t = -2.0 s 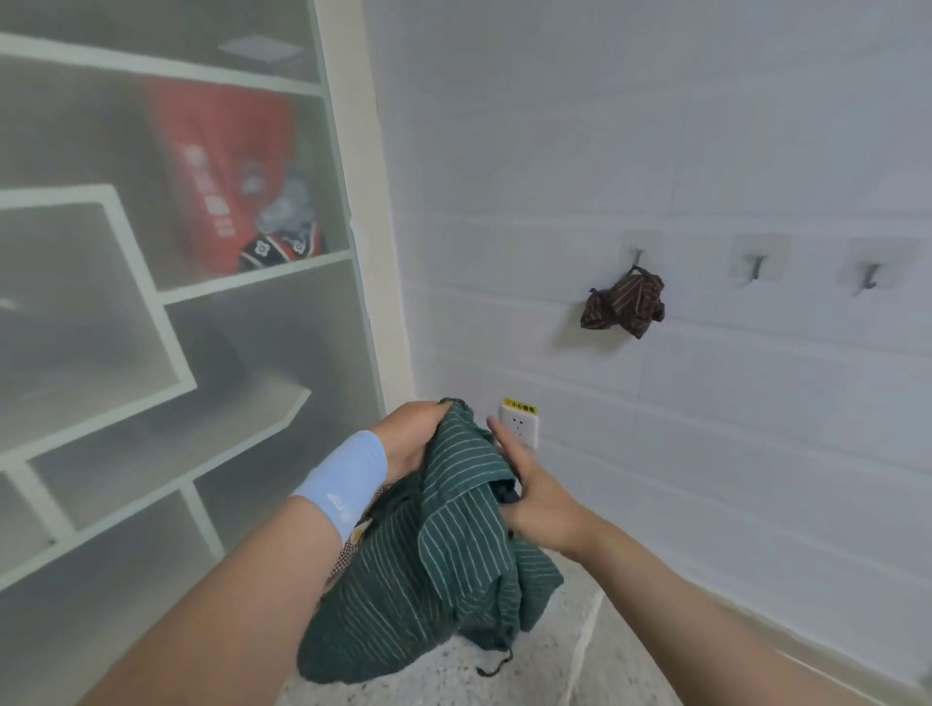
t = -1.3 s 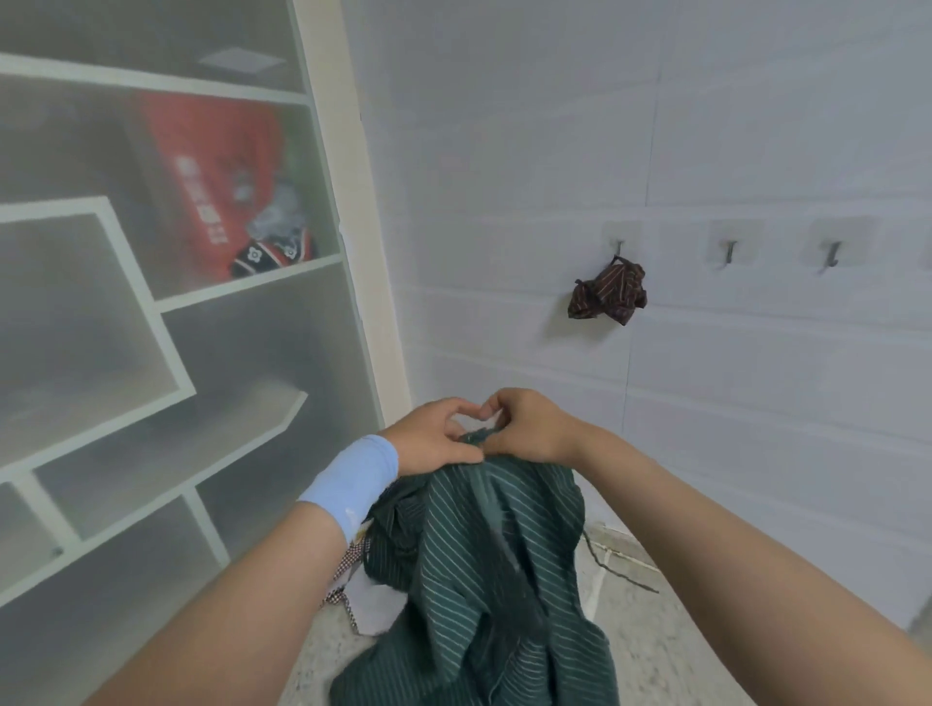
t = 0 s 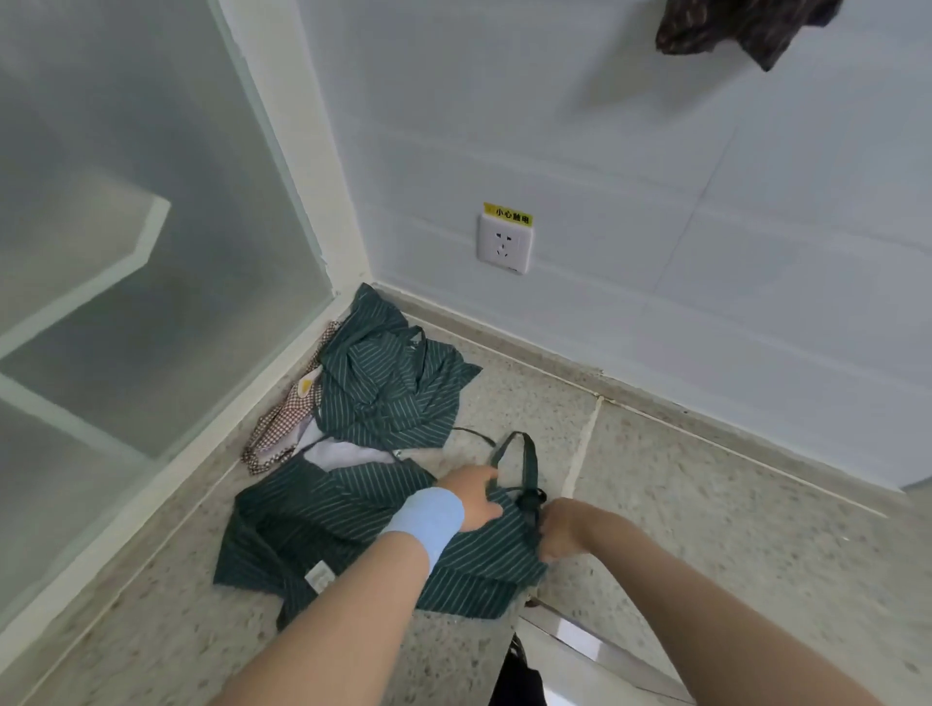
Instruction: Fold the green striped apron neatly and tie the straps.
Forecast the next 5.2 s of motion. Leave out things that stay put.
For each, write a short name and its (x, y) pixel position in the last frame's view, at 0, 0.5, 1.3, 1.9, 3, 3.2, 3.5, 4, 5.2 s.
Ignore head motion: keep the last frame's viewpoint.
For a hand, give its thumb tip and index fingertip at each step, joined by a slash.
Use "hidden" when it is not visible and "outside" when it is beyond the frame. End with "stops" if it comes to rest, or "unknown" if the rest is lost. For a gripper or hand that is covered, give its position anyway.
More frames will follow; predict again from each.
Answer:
green striped apron: (371, 536) (424, 530) (519, 665) (498, 506) (479, 507) (475, 524) (475, 516) (467, 500) (510, 567)
left hand: (499, 505)/(494, 478) (472, 457)/(484, 444) (227, 597)/(289, 464) (319, 304)/(326, 299) (421, 531)/(420, 498) (425, 544)/(418, 549) (410, 397)/(409, 384) (411, 367)/(404, 382) (433, 538)/(458, 544)
right hand: (545, 551)/(546, 537) (542, 516)/(529, 509) (699, 421)/(665, 450) (586, 279)/(583, 300) (500, 522)/(493, 489) (501, 507)/(499, 505) (496, 409)/(483, 395) (484, 379)/(471, 369) (546, 510)/(512, 514)

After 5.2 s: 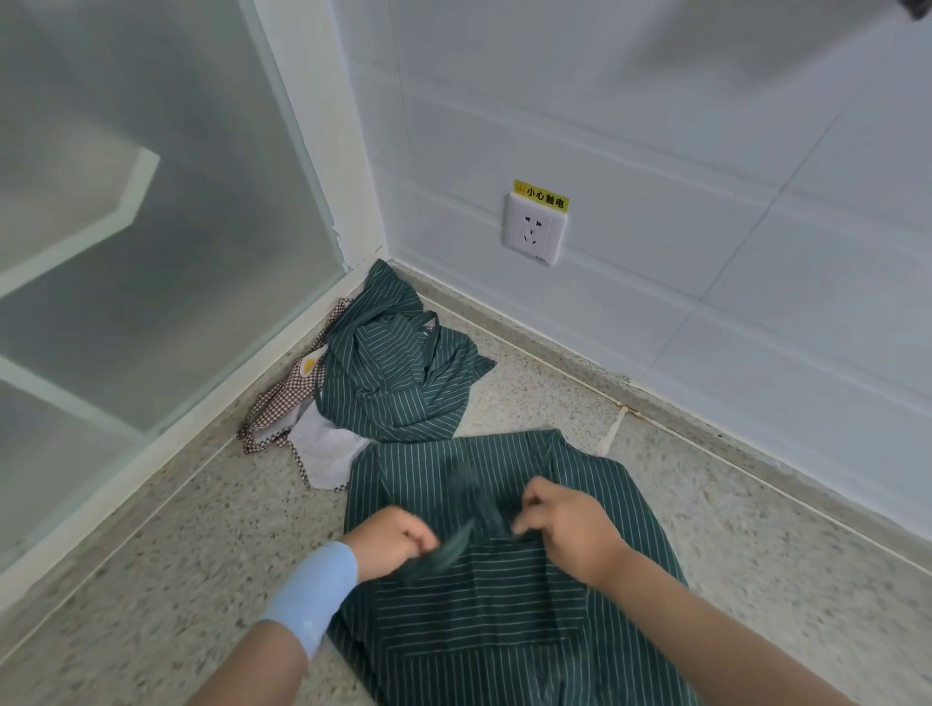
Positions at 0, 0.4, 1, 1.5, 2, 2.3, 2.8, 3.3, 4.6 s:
green striped apron: (502, 590) (503, 599) (493, 571) (496, 505) (505, 520) (489, 517) (479, 556) (479, 576) (446, 548)
left hand: (422, 548)/(448, 560) (387, 482)/(382, 496) (388, 441)/(386, 428) (375, 380)/(363, 338) (363, 509)/(361, 521) (310, 471)/(319, 484) (340, 564)/(339, 509) (267, 640)/(279, 644) (376, 531)/(379, 507)
right hand: (550, 530)/(511, 530) (554, 479)/(543, 467) (532, 436)/(530, 429) (507, 395)/(515, 325) (393, 570)/(415, 491) (421, 551)/(441, 482) (341, 629)/(376, 584) (360, 588)/(362, 596) (403, 459)/(379, 441)

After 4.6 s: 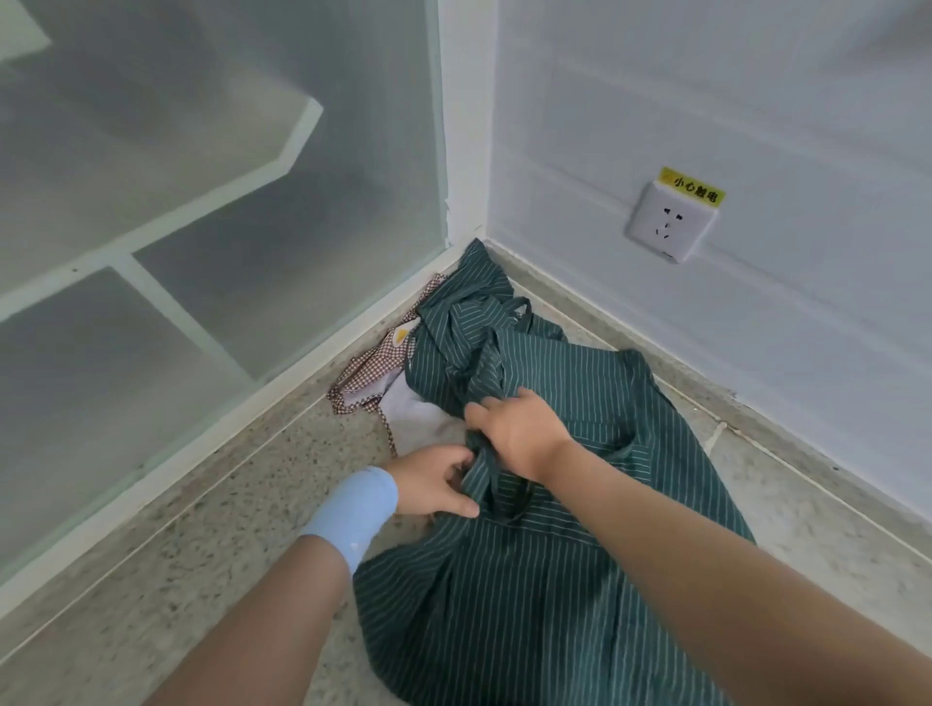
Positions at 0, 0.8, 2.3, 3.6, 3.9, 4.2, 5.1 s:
green striped apron: (546, 539) (599, 537) (619, 506) (588, 510) (598, 536) (611, 569) (604, 575)
left hand: (481, 510)/(482, 486) (535, 490)/(541, 458) (583, 366)/(600, 372) (498, 440)/(505, 417) (498, 561)/(481, 537) (508, 606)/(497, 605) (471, 627)/(471, 579)
right hand: (502, 442)/(479, 420) (588, 488)/(576, 459) (672, 421)/(710, 378) (565, 489)/(542, 465) (557, 542)/(526, 509) (578, 565)/(558, 573) (632, 660)/(630, 660)

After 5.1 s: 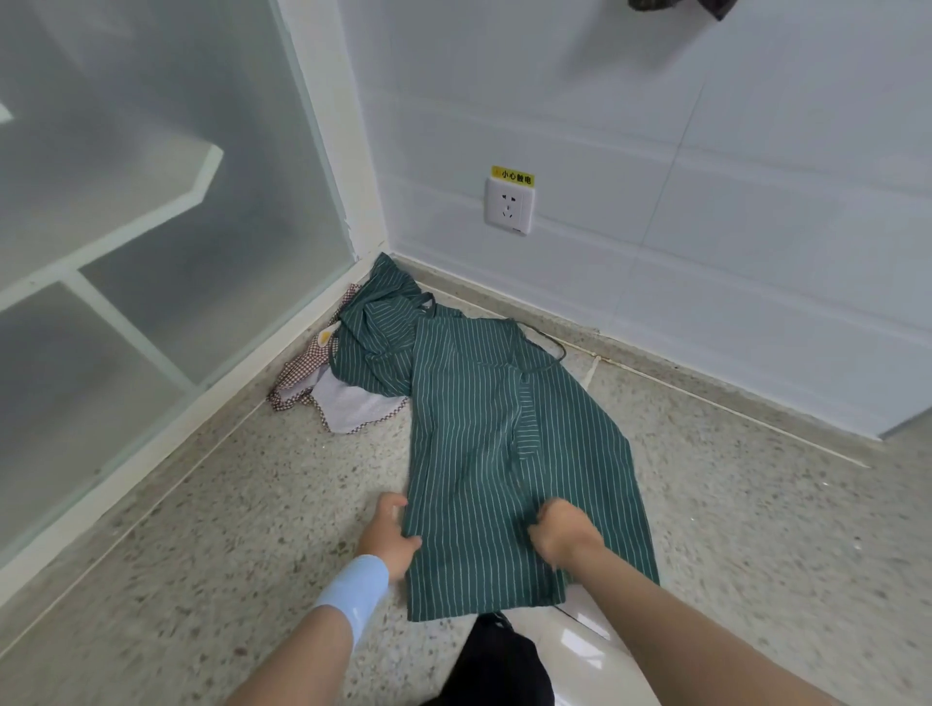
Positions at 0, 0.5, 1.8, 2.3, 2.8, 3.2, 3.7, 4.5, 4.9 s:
green striped apron: (510, 473) (512, 494) (489, 450) (485, 432) (474, 424) (478, 428) (491, 439) (496, 456) (502, 469)
left hand: (411, 540)/(406, 505) (438, 525)/(450, 482) (430, 398)/(428, 360) (494, 341)/(486, 326) (458, 287)/(450, 279) (429, 316)/(432, 286) (469, 413)/(467, 375) (499, 484)/(496, 452) (483, 510)/(483, 456)
right hand: (539, 529)/(540, 533) (508, 510)/(492, 483) (513, 384)/(499, 367) (479, 314)/(481, 304) (468, 353)/(473, 374) (478, 368)/(490, 353) (502, 393)/(494, 381) (572, 461)/(614, 444) (600, 461)/(603, 469)

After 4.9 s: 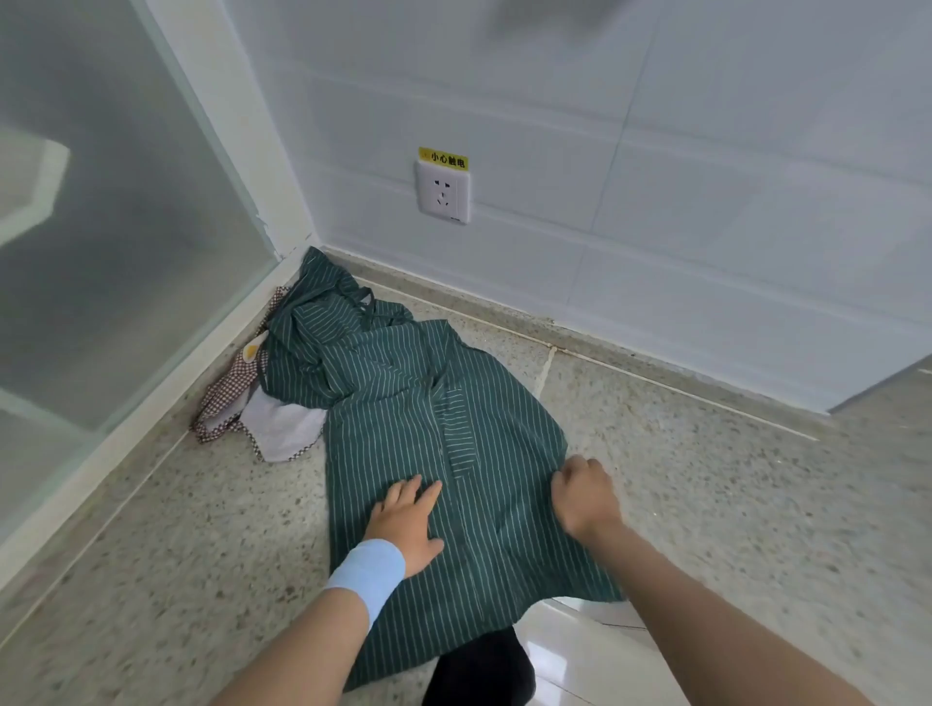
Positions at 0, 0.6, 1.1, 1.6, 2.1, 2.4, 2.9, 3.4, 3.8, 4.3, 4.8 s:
green striped apron: (459, 488) (402, 507) (401, 506) (405, 499) (401, 501) (388, 497) (395, 483) (397, 456) (401, 458) (404, 488) (407, 517)
left hand: (441, 536)/(437, 475) (374, 552)/(392, 536) (406, 488)/(412, 494) (412, 483)/(417, 465) (439, 479)/(436, 451) (398, 409)/(401, 423) (358, 391)/(365, 373) (363, 361)/(361, 359) (367, 435)/(368, 422) (369, 501)/(361, 513) (377, 596)/(365, 596)
right hand: (560, 469)/(563, 476) (441, 476)/(420, 464) (478, 455)/(466, 445) (476, 446)/(481, 459) (468, 449)/(472, 466) (402, 393)/(406, 404) (434, 420)/(421, 404) (431, 388)/(424, 358) (424, 398)/(424, 367) (430, 467)/(430, 436) (468, 558)/(454, 505)

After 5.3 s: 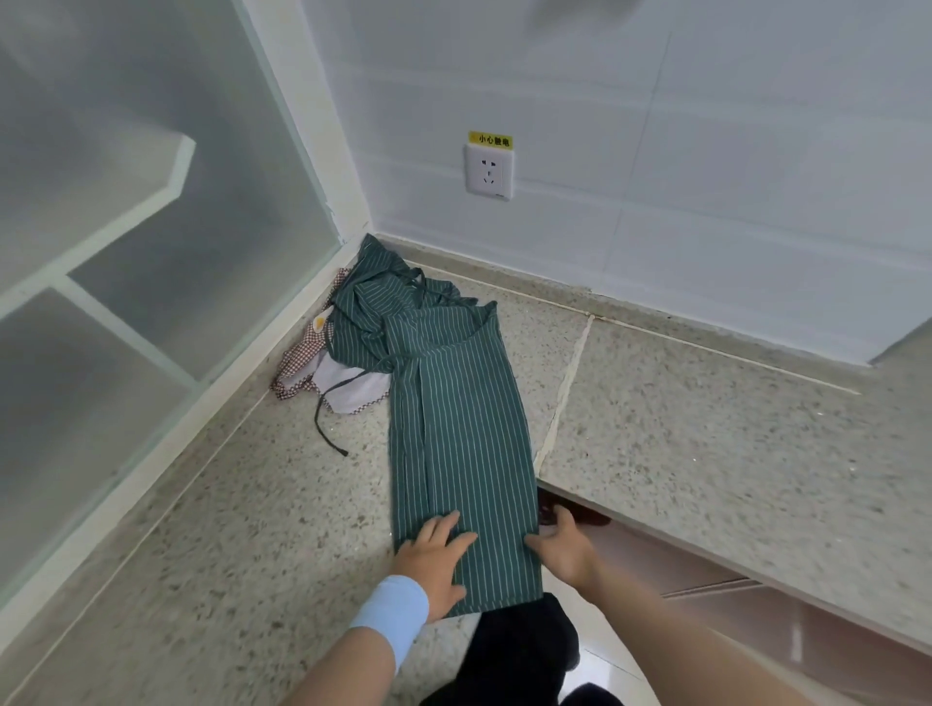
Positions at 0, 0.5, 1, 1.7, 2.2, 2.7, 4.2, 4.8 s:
green striped apron: (462, 459) (456, 428) (473, 480) (474, 423) (465, 430) stops
left hand: (464, 583)/(473, 529) (454, 528)/(463, 498) (448, 532)/(446, 517) (462, 409)/(459, 397) (446, 435)/(420, 400) (430, 478)/(420, 508) (439, 493)/(432, 508) (445, 504)/(460, 489)
right hand: (528, 538)/(558, 506) (523, 496)/(493, 472) (524, 480)/(523, 482) (494, 365)/(494, 360) (486, 424)/(487, 387) (486, 467)/(481, 429) (518, 459)/(523, 465) (514, 490)/(506, 471)

